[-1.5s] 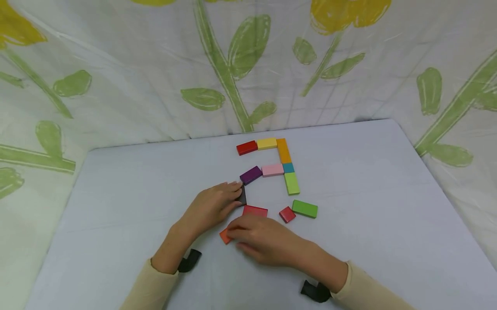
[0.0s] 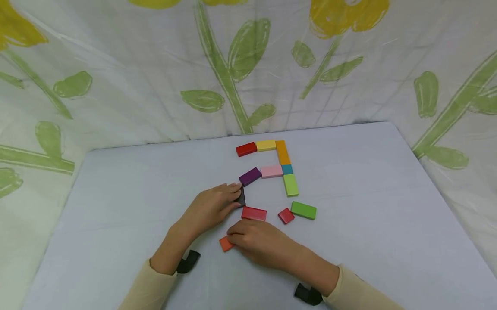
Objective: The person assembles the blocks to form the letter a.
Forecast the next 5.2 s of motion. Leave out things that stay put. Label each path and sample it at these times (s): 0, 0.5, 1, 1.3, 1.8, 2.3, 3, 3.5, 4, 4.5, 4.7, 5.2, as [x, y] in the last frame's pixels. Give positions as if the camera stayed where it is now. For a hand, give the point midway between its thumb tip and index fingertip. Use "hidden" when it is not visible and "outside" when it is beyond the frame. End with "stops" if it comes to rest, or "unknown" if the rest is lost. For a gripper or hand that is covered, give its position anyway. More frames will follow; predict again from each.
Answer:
red-orange rectangular block: [228, 243] [233, 239] [257, 222] [271, 211] [291, 199] [306, 191] [313, 193] [312, 195] [309, 199] [309, 204] stops
right hand: [228, 245] [232, 243] [254, 227] [268, 216] [287, 205] [302, 197] [310, 198] [309, 200] [306, 204] [305, 208] stops

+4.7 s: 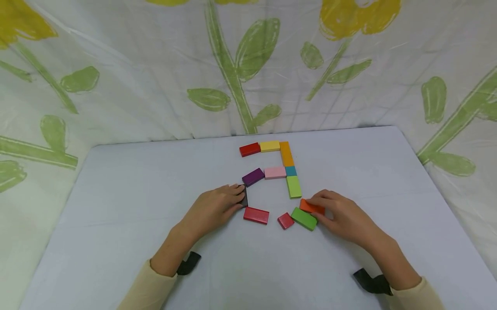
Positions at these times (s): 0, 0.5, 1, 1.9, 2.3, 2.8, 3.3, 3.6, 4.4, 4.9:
small red square block: [286, 221] [286, 221] [286, 221] [283, 223] [283, 225] [286, 213] [290, 204] stops
right hand: [307, 211] [306, 213] [305, 212] [280, 225] [278, 229] [281, 219] [284, 209] stops

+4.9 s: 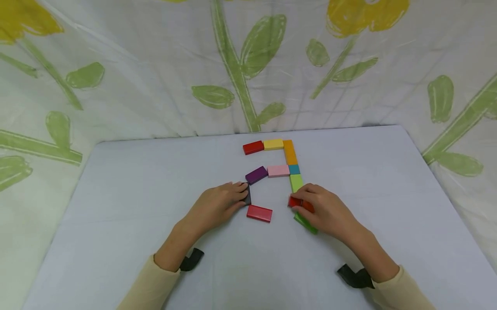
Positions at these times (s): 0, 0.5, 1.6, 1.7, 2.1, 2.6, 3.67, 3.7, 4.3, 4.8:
right hand: [290, 206] [289, 206] [289, 204] [290, 204] [294, 210] [300, 220] [297, 228] [297, 228] [303, 230] [297, 230]

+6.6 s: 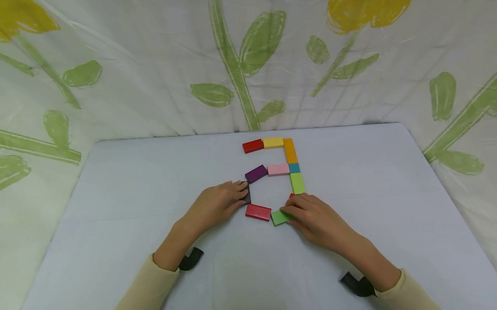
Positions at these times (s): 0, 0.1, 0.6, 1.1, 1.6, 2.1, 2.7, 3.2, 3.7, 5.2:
right hand: [282, 218] [282, 219] [286, 215] [293, 211] [295, 211] [294, 212] [296, 215] [296, 216] [295, 216] [290, 220]

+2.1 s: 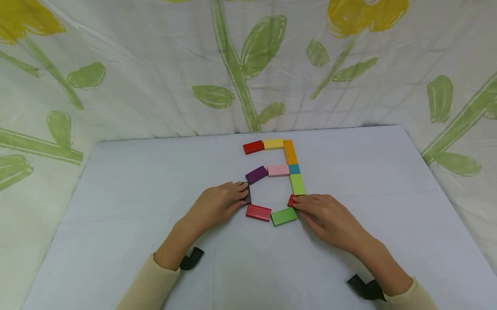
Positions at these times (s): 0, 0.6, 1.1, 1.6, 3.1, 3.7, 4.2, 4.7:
right hand: [294, 213] [296, 216] [296, 216] [295, 217] [290, 220] [302, 210] [312, 212] [312, 214]

